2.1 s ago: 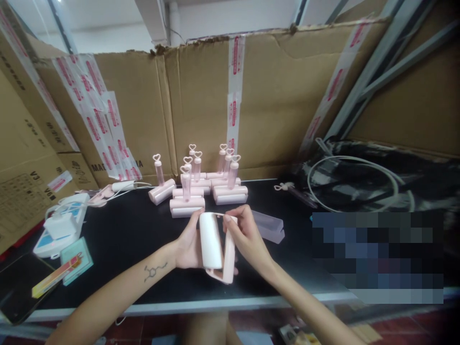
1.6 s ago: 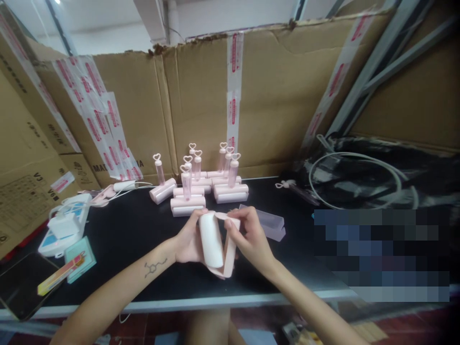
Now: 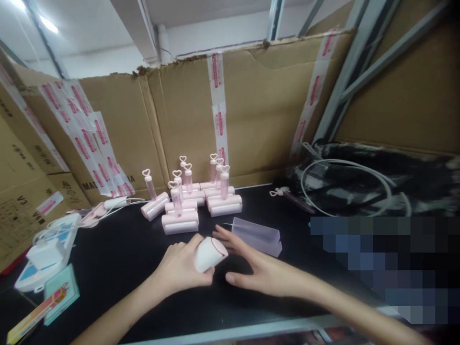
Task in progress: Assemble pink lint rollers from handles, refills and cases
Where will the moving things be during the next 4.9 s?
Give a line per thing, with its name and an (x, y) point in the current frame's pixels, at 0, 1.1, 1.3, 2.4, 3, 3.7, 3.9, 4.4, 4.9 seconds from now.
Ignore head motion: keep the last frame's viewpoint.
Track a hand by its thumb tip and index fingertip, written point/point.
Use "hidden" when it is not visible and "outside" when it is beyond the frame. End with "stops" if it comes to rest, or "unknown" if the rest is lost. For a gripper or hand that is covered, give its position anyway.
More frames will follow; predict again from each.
white lint refill roll: (208, 255) (226, 270) (226, 272) (224, 272) (221, 280) (220, 292) (222, 290) (222, 283) (219, 285)
pink roller frame: (218, 250) (226, 256) (226, 259) (224, 261) (224, 269) (229, 281) (230, 282) (217, 273) (228, 279)
translucent roller cover: (257, 237) (227, 276) (227, 278) (226, 277) (222, 286) (220, 299) (223, 296) (224, 287) (220, 290)
translucent pink handle tube: (298, 200) hidden hidden (225, 242) (225, 242) (224, 249) (231, 249) (226, 248) (228, 251)
left hand: (212, 268)/(205, 248) (217, 272)/(207, 233) (219, 279)/(207, 236) (221, 283)/(209, 242) (214, 287)/(210, 235) (209, 276)/(230, 251) (207, 281)/(224, 246) (219, 299)/(197, 259) outside/(240, 306)
right hand: (228, 276)/(213, 233) (256, 204)/(250, 201) (282, 196)/(281, 194) (225, 257)/(220, 245) (223, 261)/(219, 252) (227, 274)/(222, 264) (226, 272)/(224, 263) (217, 258)/(217, 253) (216, 262)/(219, 257)

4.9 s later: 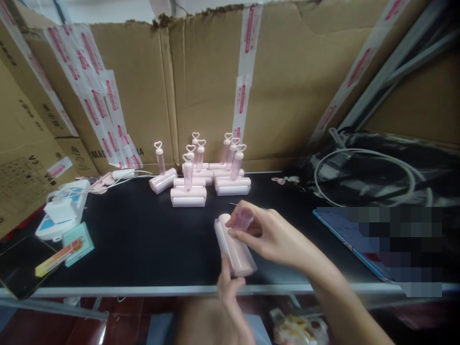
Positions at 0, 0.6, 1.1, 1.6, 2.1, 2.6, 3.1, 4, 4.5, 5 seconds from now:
white lint refill roll: (227, 251) (238, 250) (237, 253) (222, 254) (225, 252) (224, 254) (225, 250) (157, 220) (161, 209) (161, 209)
pink roller frame: (236, 247) (241, 242) (234, 244) (222, 243) (228, 243) (225, 245) (225, 242) (157, 210) (162, 201) (162, 201)
translucent roller cover: (226, 256) (238, 256) (237, 258) (222, 259) (225, 257) (223, 258) (225, 255) (158, 225) (161, 213) (161, 213)
translucent pink handle tube: (243, 221) (248, 220) (245, 223) (221, 227) (227, 220) (226, 225) (225, 227) (149, 198) (156, 187) (156, 187)
pink heart-loop cap: hidden hidden hidden (278, 177) (274, 179) (232, 205) (231, 206) (142, 179) (151, 169) (151, 169)
pink lint roller with heart handle: (163, 179) (163, 179) (163, 179) (163, 179) (163, 179) (163, 179) (163, 179) (163, 179) (163, 179) (170, 170)
pink roller frame: (188, 193) (188, 193) (188, 193) (188, 193) (188, 193) (188, 193) (188, 193) (188, 193) (202, 191) (201, 192)
white lint refill roll: (188, 199) (188, 199) (188, 199) (188, 199) (188, 199) (188, 199) (188, 199) (188, 199) (201, 198) (200, 199)
translucent roller cover: (188, 204) (188, 204) (188, 204) (188, 204) (188, 204) (188, 204) (188, 204) (188, 204) (200, 203) (200, 204)
translucent pink handle tube: (188, 178) (188, 178) (188, 178) (188, 178) (188, 178) (188, 178) (188, 178) (188, 178) (203, 177) (203, 177)
pink heart-loop cap: (188, 160) (188, 160) (188, 160) (188, 160) (188, 160) (188, 160) (188, 160) (188, 160) (203, 160) (203, 161)
left hand: (281, 331)/(242, 270) (222, 250)/(219, 206) (237, 281)/(209, 230) (230, 258)/(202, 209) (259, 227)/(246, 228) (223, 217)/(241, 215) (236, 210)/(236, 218) (156, 175)/(153, 196) (145, 163)/(152, 165) (157, 163)/(156, 159)
right hand: (231, 230)/(233, 226) (237, 230)/(239, 224) (233, 235)/(234, 226) (272, 176)/(273, 172) (269, 173)/(260, 176) (225, 204)/(214, 215) (225, 217)/(209, 212) (216, 203)/(207, 186) (205, 203)/(203, 183) (205, 202)/(204, 185)

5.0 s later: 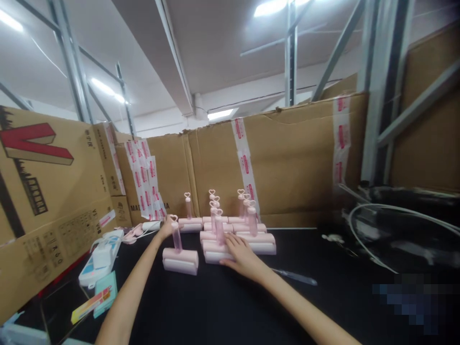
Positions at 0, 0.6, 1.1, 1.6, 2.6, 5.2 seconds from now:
white lint refill roll: (180, 265) (172, 247) hidden hidden hidden hidden
pink roller frame: (180, 255) (172, 240) (180, 233) (188, 228) stops
translucent roller cover: (180, 269) (173, 252) hidden hidden hidden hidden
translucent pink handle tube: (177, 240) (169, 231) (179, 222) (188, 215) (187, 213) hidden
pink heart-loop cap: (174, 222) (166, 218) (177, 209) (187, 202) (185, 202) hidden
pink roller frame: (218, 247) (220, 257) (180, 250) (183, 235) (190, 237) (191, 238)
white lint refill roll: (218, 256) (219, 268) (179, 258) (183, 244) (190, 245) (191, 246)
translucent roller cover: (218, 262) (219, 274) (180, 264) (183, 248) (190, 250) (192, 251)
translucent pink handle tube: (219, 232) (221, 241) (179, 234) (181, 224) (186, 225) (188, 225)
pink heart-loop cap: (218, 216) (220, 221) (177, 219) (179, 209) (183, 210) (185, 210)
left hand: (179, 216)/(178, 212) (167, 248)/(166, 237) (170, 226)/(172, 226) (171, 222)/(175, 222) (179, 228)/(176, 224) (175, 226)/(179, 226)
right hand: (223, 260)/(221, 240) (231, 275)/(226, 257) (188, 262)/(186, 246) (251, 215)/(251, 211) (266, 221)/(262, 220) unknown

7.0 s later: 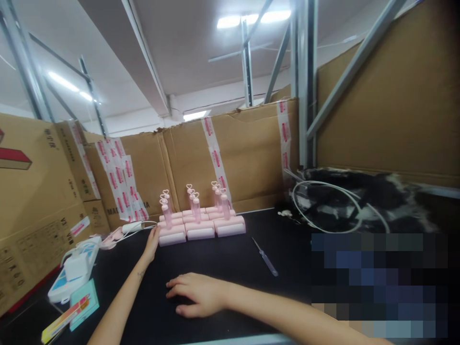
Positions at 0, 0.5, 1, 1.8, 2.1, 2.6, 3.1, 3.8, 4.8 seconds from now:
pink roller frame: (172, 231) (172, 231) (172, 231) (169, 230) (169, 230) (169, 228) (170, 230) (171, 242) (198, 249)
white lint refill roll: (172, 239) (172, 239) (172, 239) (170, 238) (169, 237) (169, 235) (171, 238) (175, 250) (189, 251)
translucent roller cover: (173, 243) (173, 243) (173, 243) (170, 242) (170, 242) (170, 239) (171, 243) (176, 254) (186, 253)
translucent pink handle tube: (167, 219) (167, 219) (167, 219) (165, 219) (165, 218) (166, 217) (166, 220) (168, 226) (211, 237)
pink heart-loop cap: (164, 205) (164, 205) (164, 205) (161, 205) (161, 205) (162, 203) (162, 205) (164, 212) (233, 228)
left hand: (159, 225)/(159, 223) (158, 225)/(159, 222) (154, 221)/(155, 219) (153, 216)/(163, 216) (152, 216)/(163, 217) (151, 220)/(160, 219) (156, 220)/(156, 218) (167, 241)/(167, 232) (190, 230)/(191, 232)
right hand: (178, 314)/(166, 296) (179, 313)/(166, 297) (191, 254)/(186, 251) (228, 203)/(224, 205) (238, 200)/(228, 203) (243, 209)/(236, 207) (239, 205)/(236, 206) (226, 254)/(223, 258) (216, 224)/(213, 227)

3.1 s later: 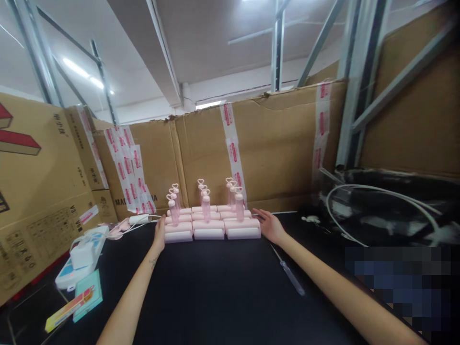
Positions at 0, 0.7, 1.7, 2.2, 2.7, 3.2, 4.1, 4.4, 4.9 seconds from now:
small screwdriver: (289, 272) (289, 272) (289, 272) (289, 272) (289, 272) (289, 272) (259, 233) (261, 244) (277, 262)
pink roller frame: (178, 227) (179, 239) (208, 251) (228, 238) (215, 241) (202, 244) (202, 246) (212, 250) (205, 252)
white lint refill roll: (178, 235) (182, 248) (198, 253) (215, 238) (201, 241) (188, 244) (190, 247) (199, 253) (190, 253)
translucent roller cover: (178, 241) (184, 253) (196, 255) (189, 236) (183, 240) stops
translucent pink handle tube: (175, 216) (176, 224) (224, 241) (242, 228) (234, 234) (227, 240) (223, 236) (233, 247) (235, 250)
pink heart-loop cap: (171, 200) (172, 207) (250, 233) (280, 223) (268, 231) (256, 238) (245, 230) (253, 242) (261, 246)
left hand: (164, 215)/(164, 213) (174, 240)/(175, 230) (200, 231)/(201, 232) (188, 217)/(185, 212) (178, 242)/(172, 220) (203, 240)/(209, 240) (210, 243)/(206, 237) (221, 263)/(217, 249) (215, 265)/(217, 248)
right hand: (257, 207)/(253, 207) (242, 263)/(238, 267) (232, 228)/(228, 231) (246, 218)/(246, 228) unknown

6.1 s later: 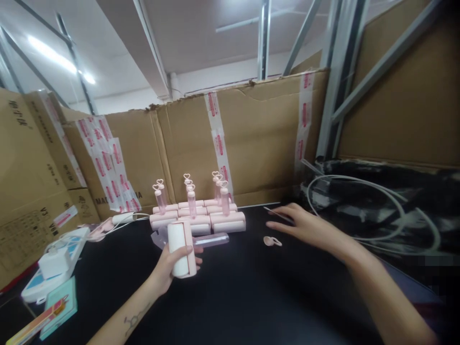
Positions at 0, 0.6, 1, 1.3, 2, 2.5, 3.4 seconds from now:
small screwdriver: (279, 216) (218, 252) (219, 253) (218, 231) (227, 227) (181, 203) (173, 201)
pink roller frame: (190, 248) (203, 243) (209, 243) (213, 234) (239, 256) (230, 262) (230, 262)
white lint refill roll: (178, 249) (191, 250) (199, 252) (204, 239) (201, 235) (171, 216) (151, 213)
translucent pink handle tube: (212, 240) (212, 251) hidden hidden hidden (252, 242) (252, 242)
left hand: (193, 246)/(194, 241) (203, 258)/(197, 247) (203, 258)/(197, 249) (217, 244)/(207, 235) (207, 242)/(199, 224) (170, 223)/(170, 208) (156, 221)/(154, 208)
right hand: (267, 224)/(269, 216) (219, 253)/(210, 256) (216, 248)/(209, 227) (222, 237)/(215, 221) (224, 231)/(221, 216) (180, 209)/(178, 206) (174, 189)/(173, 188)

